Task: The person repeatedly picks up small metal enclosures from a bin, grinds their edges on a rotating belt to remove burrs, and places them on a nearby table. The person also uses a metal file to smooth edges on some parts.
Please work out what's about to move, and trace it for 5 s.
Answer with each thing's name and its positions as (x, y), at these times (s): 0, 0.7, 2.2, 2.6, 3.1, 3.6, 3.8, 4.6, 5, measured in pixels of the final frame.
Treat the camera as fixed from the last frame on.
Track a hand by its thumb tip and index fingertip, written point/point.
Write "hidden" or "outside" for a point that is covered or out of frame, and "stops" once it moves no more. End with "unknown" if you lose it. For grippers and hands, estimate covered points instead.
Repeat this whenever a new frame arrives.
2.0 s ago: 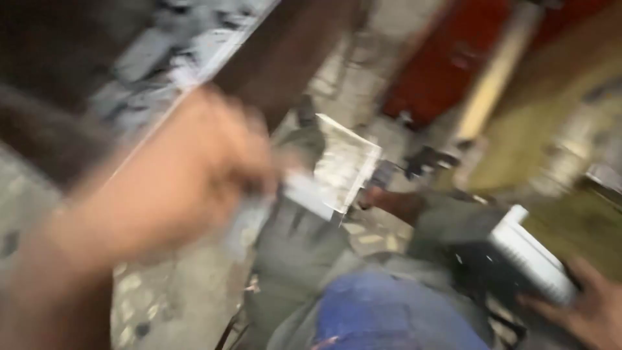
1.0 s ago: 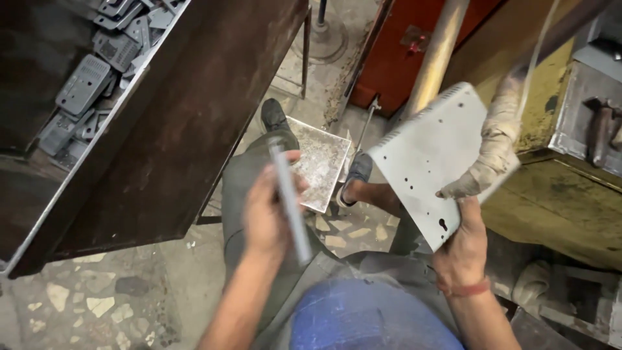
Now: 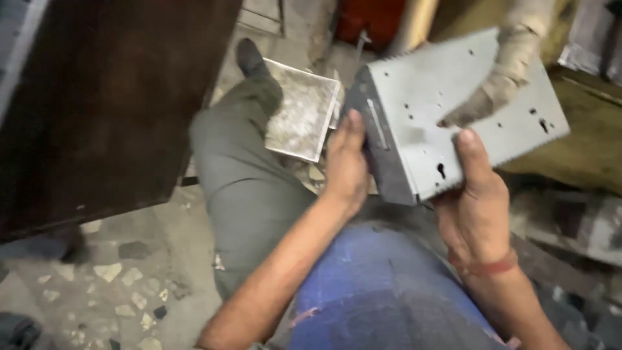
small vented metal end plate: (377, 138) (375, 130) hidden (405, 83) (406, 75) (401, 72) (398, 73) (394, 112) (459, 156)
grey sheet-metal enclosure body: (466, 112) (478, 99) (472, 64) (494, 65) (500, 55) (489, 54) (486, 56) (483, 57) (498, 61)
left hand: (354, 119)/(373, 115) (350, 92)/(371, 83) (400, 136)/(387, 73) (431, 131)/(383, 40) (431, 125)/(387, 33) (427, 128)/(380, 31) (423, 128)/(373, 34) (419, 137)/(351, 53) (408, 128)/(405, 95)
right hand: (472, 142)/(450, 137) (466, 130)/(453, 139) (466, 115)/(445, 114) (483, 108)/(463, 117) (482, 103)/(463, 96) (470, 107)/(465, 105) (461, 118)/(466, 118) (484, 102)/(471, 90) (537, 87)/(525, 81)

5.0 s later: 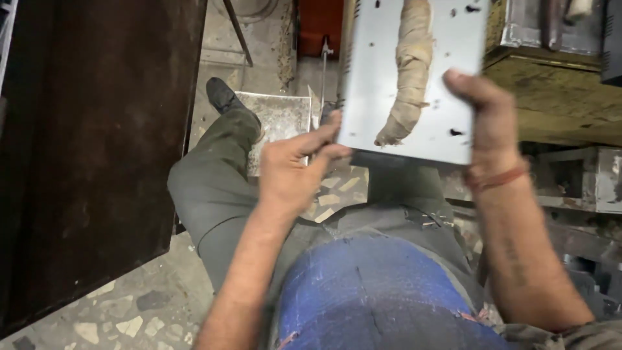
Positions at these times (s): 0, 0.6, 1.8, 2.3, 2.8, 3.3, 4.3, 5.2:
small vented metal end plate: (403, 160) hidden (336, 147) (345, 157) (340, 131) (352, 137) (353, 125) (344, 221)
grey sheet-metal enclosure body: (413, 68) (407, 70) (360, 69) (366, 85) (389, 133) (435, 119) (431, 97) hidden
left hand: (347, 146)/(335, 117) (342, 150)/(350, 128) (289, 155)/(280, 101) (330, 150)/(326, 110) (366, 142)/(346, 82) (369, 162)/(363, 100) (354, 143)/(356, 89) (234, 303)/(240, 270)
right hand: (459, 81)/(450, 76) (459, 48)/(444, 43) (428, 71)/(420, 92) (402, 133)/(394, 127) (376, 174)/(380, 114) (395, 164)/(383, 123) (392, 154)/(384, 112) (416, 222)/(417, 171)

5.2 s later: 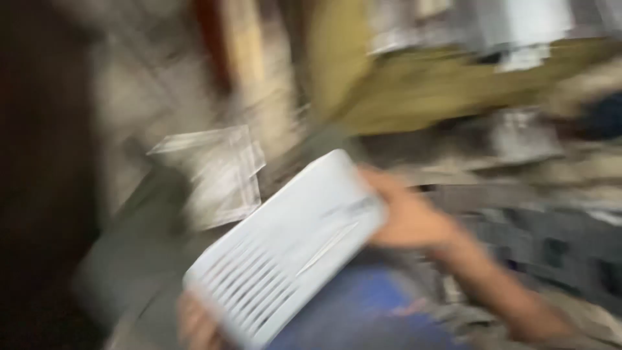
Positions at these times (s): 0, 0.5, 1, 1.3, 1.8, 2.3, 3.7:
small vented metal end plate: (287, 248) (294, 235) (302, 220) (308, 211) (288, 168) (284, 165) (308, 172)
grey sheet-metal enclosure body: hidden hidden (250, 200) (226, 190) (201, 131) (194, 130) (225, 174)
right hand: (346, 233)/(339, 184) (385, 226)/(364, 202) (335, 244)/(325, 207) (305, 233)/(307, 183) (293, 183)/(294, 140) (298, 177)/(296, 139) (311, 157)/(306, 141)

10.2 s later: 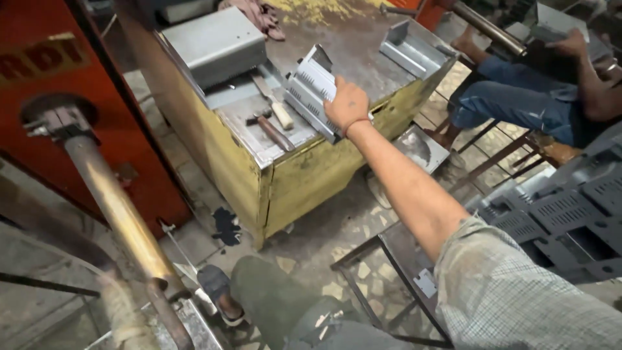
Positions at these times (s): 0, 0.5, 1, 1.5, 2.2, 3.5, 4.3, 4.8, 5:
small vented metal end plate: hidden hidden outside outside outside outside (117, 345) (106, 349) outside
grey sheet-metal enclosure body: (316, 83) (320, 64) (276, 127) (190, 252) (183, 299) (195, 303) (156, 272) (161, 269) (158, 278)
right hand: (328, 100)/(339, 89) (330, 92)/(339, 74) (278, 148)/(261, 150) (226, 244)/(221, 232) (205, 329)/(196, 319) (215, 344)/(211, 338) (192, 294)/(202, 313) (200, 283)/(186, 279) (194, 292)/(182, 289)

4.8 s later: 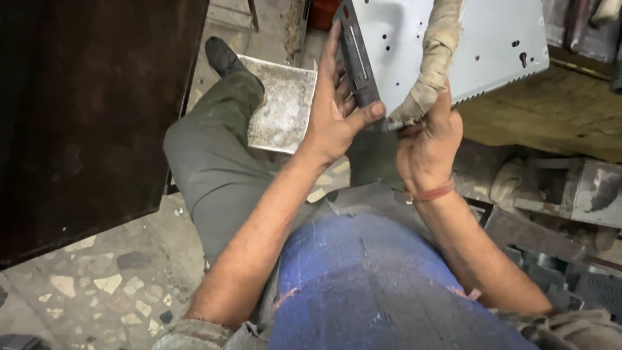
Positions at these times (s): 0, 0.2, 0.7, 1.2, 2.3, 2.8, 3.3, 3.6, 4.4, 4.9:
small vented metal end plate: (360, 63) (359, 68) (364, 115) (434, 130) hidden (362, 114) (357, 109) (356, 123) (374, 106) (372, 104)
grey sheet-metal enclosure body: (447, 44) (443, 49) (420, 48) (448, 38) (434, 27) (407, 13) (388, 27) (399, 71) (471, 95) (468, 89)
left hand: (387, 112)/(336, 28) (385, 118)/(336, 34) (347, 88)/(295, 22) (359, 113)/(372, 95) (330, 99)/(345, 76) (289, 94)/(309, 69) (309, 108)/(317, 33) (357, 95)/(344, 44) (387, 137)/(397, 70) (375, 136)/(392, 63)
right hand: (444, 89)/(426, 76) (446, 91)/(422, 80) (446, 79)/(432, 93) (499, 43)/(485, 41) (476, 52)/(465, 61) (448, 53)/(434, 54) (423, 60)/(450, 30) (405, 121)/(413, 100) (421, 148)/(412, 92) (418, 146)/(407, 84)

